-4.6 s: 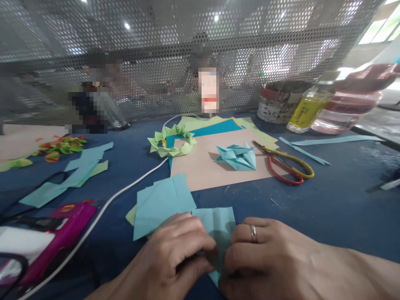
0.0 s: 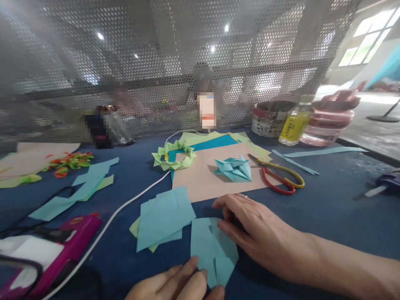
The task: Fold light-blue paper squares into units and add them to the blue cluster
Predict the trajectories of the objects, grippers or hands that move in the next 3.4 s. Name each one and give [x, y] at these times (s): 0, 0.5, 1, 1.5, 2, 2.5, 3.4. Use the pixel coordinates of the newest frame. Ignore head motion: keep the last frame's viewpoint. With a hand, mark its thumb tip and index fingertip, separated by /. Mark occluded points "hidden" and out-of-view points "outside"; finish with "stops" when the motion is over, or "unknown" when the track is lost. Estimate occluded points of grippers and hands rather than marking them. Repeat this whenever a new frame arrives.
light-blue origami paper: [212, 250] [217, 255] [223, 219] [222, 238] [220, 246] [220, 250] [224, 250]
right hand: [224, 223]/[216, 212] [225, 215]/[210, 220] [243, 218]/[233, 223] [236, 253]/[244, 279] [242, 236]/[220, 233] [244, 247]/[223, 257] [238, 267]/[216, 250]

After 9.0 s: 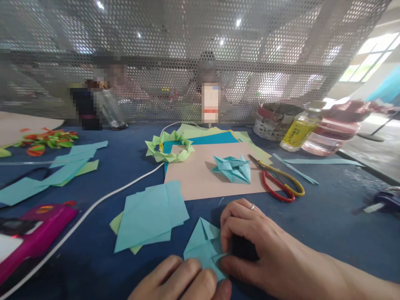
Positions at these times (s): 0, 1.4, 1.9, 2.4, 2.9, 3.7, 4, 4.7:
light-blue origami paper: [207, 247] [215, 257] [212, 261] [217, 252] [215, 238] [214, 243] [212, 244] [209, 243]
right hand: [227, 259]/[230, 255] [235, 237]/[228, 234] [236, 238]/[218, 237] [226, 274]/[219, 236] [239, 243]/[231, 266] [235, 247]/[232, 277] [231, 253]/[231, 284] [227, 247]/[226, 259]

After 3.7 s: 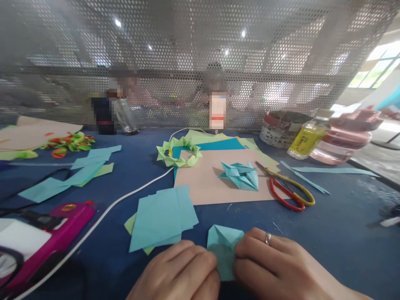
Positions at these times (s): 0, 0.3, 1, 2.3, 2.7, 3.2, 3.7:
light-blue origami paper: [224, 248] [222, 250] [219, 249] [223, 248] [224, 248] [225, 251] [228, 256]
right hand: [245, 253]/[243, 284] [242, 260]/[242, 291] [236, 255]/[236, 266] [242, 253]/[236, 238] [250, 252]/[240, 236] [252, 249]/[235, 229] [249, 247]/[239, 256]

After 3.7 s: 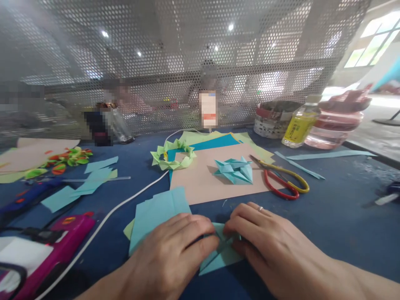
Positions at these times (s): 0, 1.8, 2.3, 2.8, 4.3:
light-blue origami paper: [221, 250] [212, 262] stops
right hand: [244, 239]/[234, 249] [229, 269]/[247, 290] [228, 272]/[245, 292] [228, 274]/[236, 283] [234, 270]/[232, 274]

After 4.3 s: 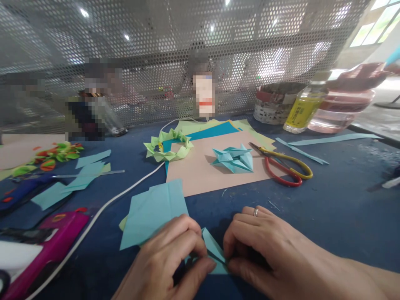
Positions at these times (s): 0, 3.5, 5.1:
light-blue origami paper: [212, 253] [213, 259] [223, 262]
left hand: [200, 253]/[201, 264] [208, 247]/[219, 230] [221, 269]/[221, 266]
right hand: [236, 258]/[234, 264] [248, 282]/outside [247, 247]/[219, 235]

